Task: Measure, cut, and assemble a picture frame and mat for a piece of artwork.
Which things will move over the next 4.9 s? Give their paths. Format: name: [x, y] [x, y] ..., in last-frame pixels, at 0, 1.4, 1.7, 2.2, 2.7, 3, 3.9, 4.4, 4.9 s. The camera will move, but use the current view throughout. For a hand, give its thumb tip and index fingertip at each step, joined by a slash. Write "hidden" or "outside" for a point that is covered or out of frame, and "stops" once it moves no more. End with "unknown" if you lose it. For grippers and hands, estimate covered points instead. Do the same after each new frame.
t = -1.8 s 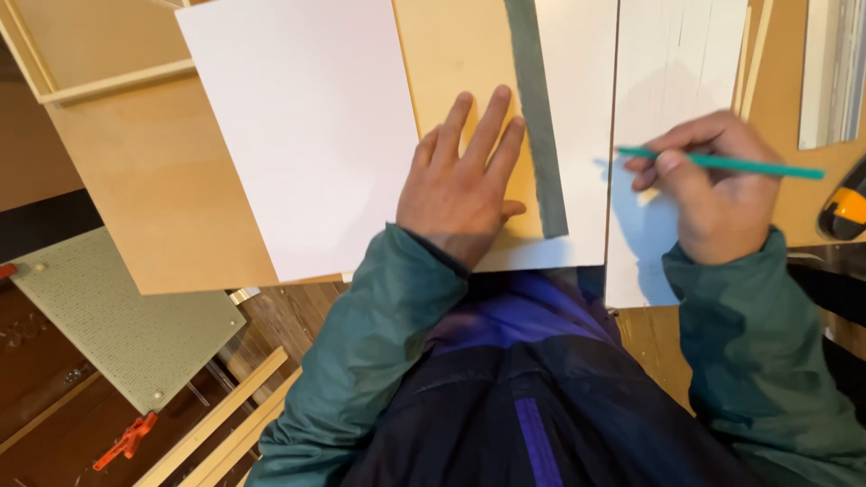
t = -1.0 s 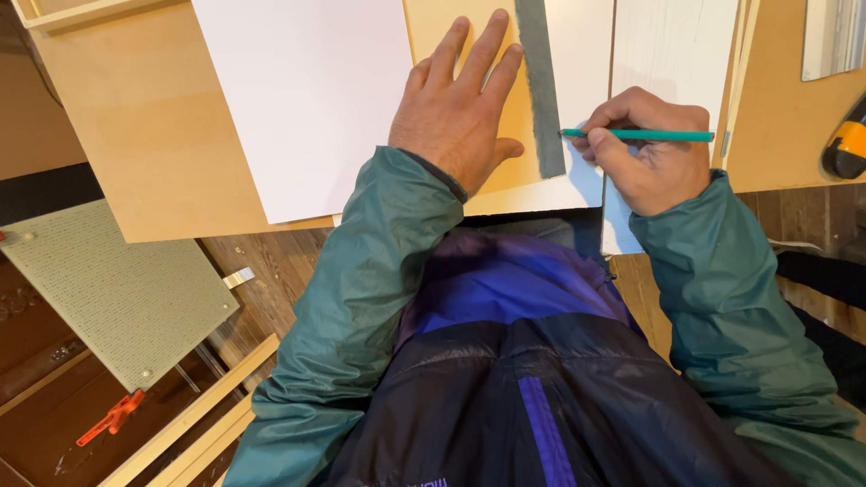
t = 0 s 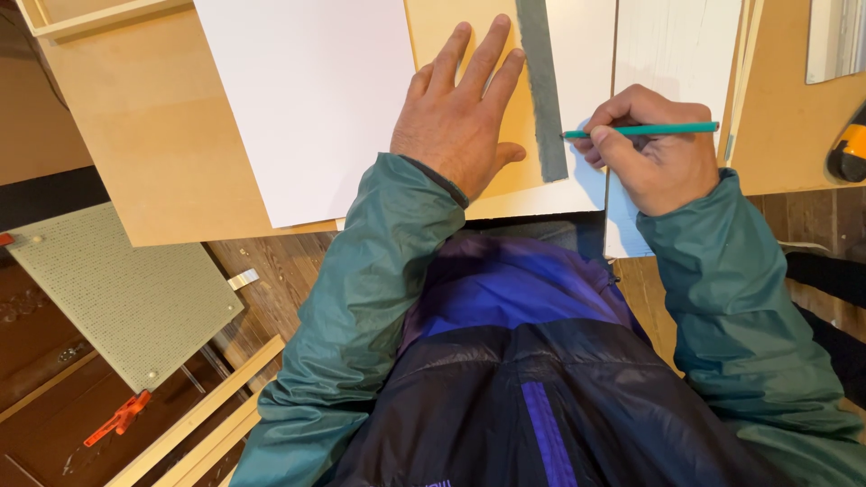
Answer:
green pencil: [641, 130] outside stops
white backing board: [307, 89] [321, 70] [327, 77] [335, 82] [335, 57] [347, 11] stops
cityscape artwork print with tan back: [476, 20] [476, 20] [483, 43] [500, 58] [582, 74] [604, 67] [604, 48] [598, 57] [593, 47]
left hand: [521, 157]/[516, 51] [406, 205]/[394, 114] [417, 214]/[412, 134] [303, 180]/[214, 136] [268, 151]/[228, 112] [272, 145]/[241, 118] [503, 228]/[505, 161] [499, 228]/[500, 160] [497, 227]/[486, 151]
right hand: [601, 128]/[594, 132] [619, 88]/[603, 74] [616, 83]/[602, 72] [589, 107]/[586, 103] [689, 120]/[690, 104] [712, 124]/[731, 92] [655, 242]/[710, 148] [667, 214]/[706, 143] [666, 211]/[705, 143]

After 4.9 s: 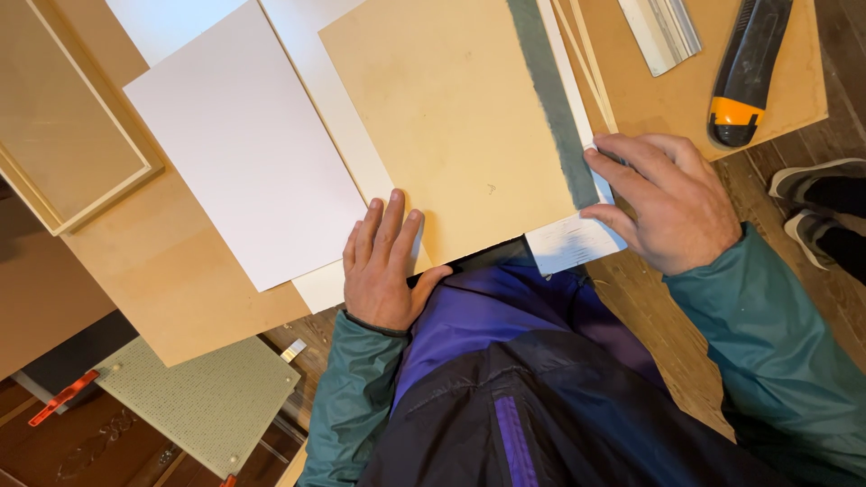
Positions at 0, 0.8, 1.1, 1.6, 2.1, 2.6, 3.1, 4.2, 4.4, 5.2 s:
cityscape artwork print with tan back: [457, 111] [548, 173] stops
metal straightedge ruler: [659, 32] outside [652, 9] [572, 114] [576, 114] [577, 116] [581, 111] [589, 106] stops
left hand: [451, 270]/[414, 211] [454, 279]/[418, 227] [455, 246]/[424, 205] [560, 81]/outside [563, 61]/outside [561, 57]/outside [561, 48]/outside [557, 43]/outside [558, 44]/outside [556, 42]/outside
right hand: [587, 218]/[591, 154] [625, 36]/outside [660, 35]/[693, 36] [603, 224]/[618, 230] [603, 229]/[625, 209] [609, 230]/[627, 211] [611, 223]/[623, 211] [636, 255]/[654, 246] stops

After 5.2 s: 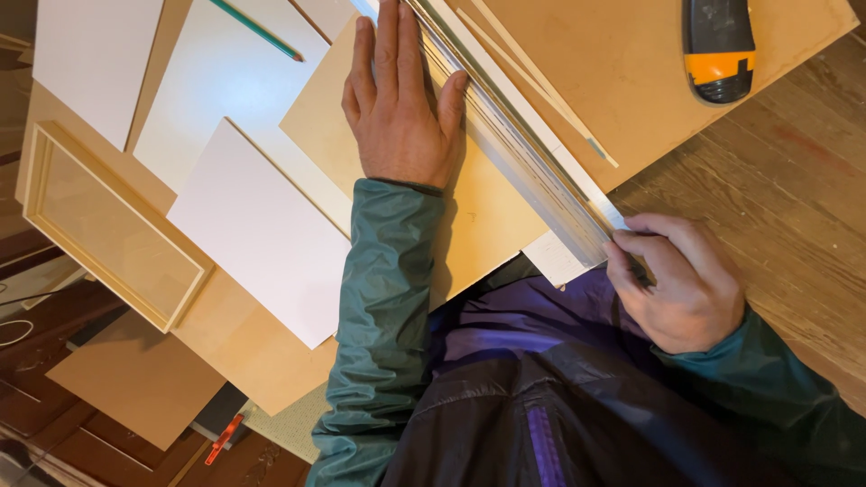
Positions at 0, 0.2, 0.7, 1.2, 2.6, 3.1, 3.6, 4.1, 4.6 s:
metal straightedge ruler: [494, 129] [491, 131] [491, 121] [492, 122] [492, 120] [497, 113] [489, 111] [486, 106] [496, 123]
black and orange utility knife: [717, 30] [717, 30] [717, 30] [717, 30] [717, 30] [717, 30] [717, 30] outside [444, 24]
left hand: [460, 74]/[403, 9] [464, 77]/[407, 13] [469, 79]/[413, 15] [469, 81]/[412, 17] [467, 76]/[414, 11] [533, 153]/[462, 70] [547, 168]/[448, 66] [547, 170]/[446, 69] [542, 172]/[452, 74]
right hand: [612, 249]/[621, 238] [614, 255]/[617, 253] [623, 266]/[626, 258] [625, 265]/[632, 249] [624, 262]/[634, 245] [615, 246]/[623, 238] [626, 218]/[644, 202] [672, 12]/outside [468, 59]/outside

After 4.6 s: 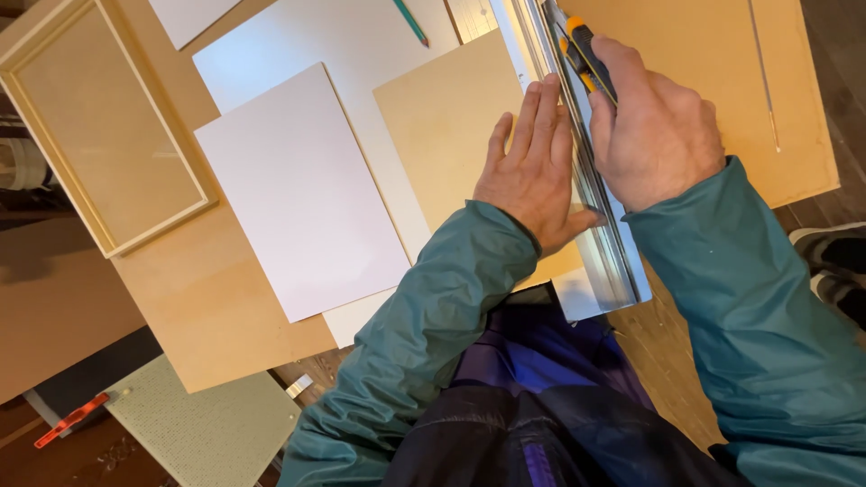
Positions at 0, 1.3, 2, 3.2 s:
black and orange utility knife: [586, 61] [645, 242] [666, 307] [777, 182]
left hand: [600, 219]/[559, 106] [599, 214]/[550, 103] [601, 215]/[546, 102] [525, 304]/[486, 209]
right hand: [595, 98]/[607, 40] [657, 285]/[657, 228] [681, 355]/[678, 299] [609, 290]/[663, 251]

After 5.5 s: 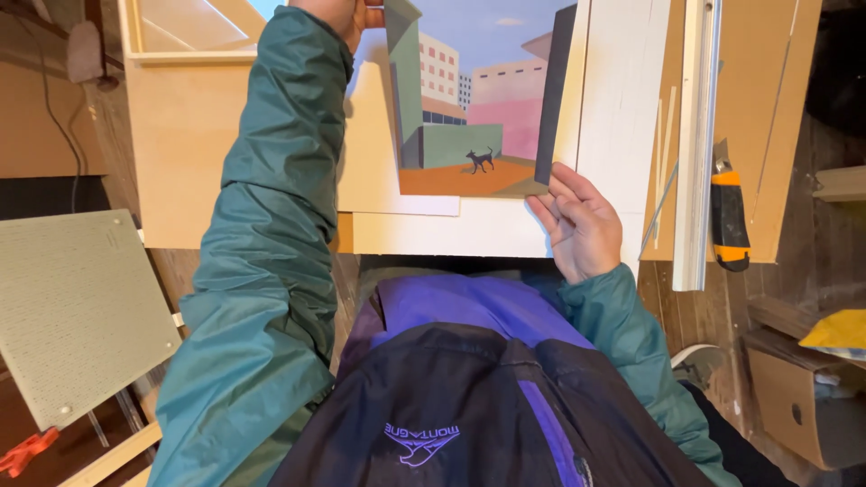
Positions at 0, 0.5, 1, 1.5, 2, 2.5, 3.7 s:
cityscape artwork print with tan back: [476, 88] [479, 87] [488, 101] [503, 89] outside outside outside
wooden picture frame: [196, 20] [196, 20] [196, 20] [196, 20] [204, 18] outside outside
right hand: [565, 198]/[555, 167] [560, 197]/[558, 163] [566, 187]/[553, 163] [563, 185]/[553, 159] [434, 74]/[433, 46] outside outside

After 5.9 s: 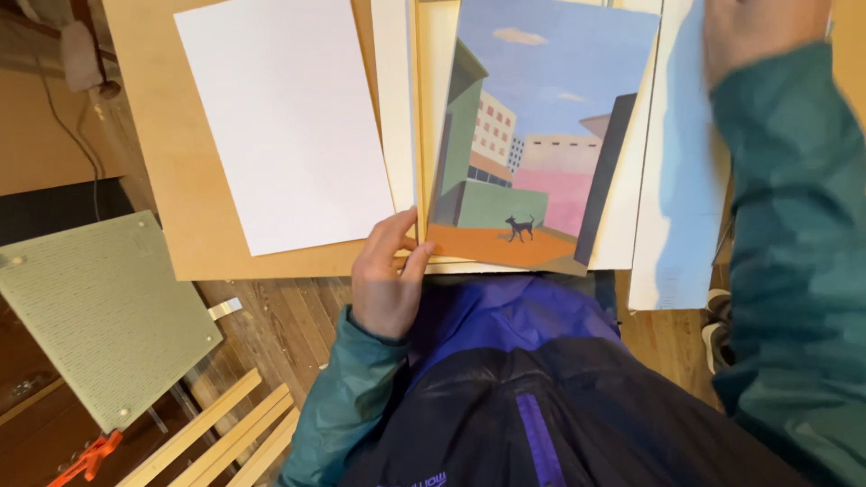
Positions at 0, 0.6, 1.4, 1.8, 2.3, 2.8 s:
cityscape artwork print with tan back: [541, 135] [571, 135] [529, 127] [523, 130] [516, 135] [520, 120]
left hand: [425, 246]/[412, 210] [424, 240]/[420, 203] [420, 243]/[419, 205] [415, 230]/[411, 196] [430, 237]/[419, 193] [434, 246]/[420, 193]
right hand: outside [650, 146]/[669, 113] [622, 130]/[632, 99] [704, 124]/[712, 99] [601, 240]/[611, 205] [586, 253]/[602, 217]

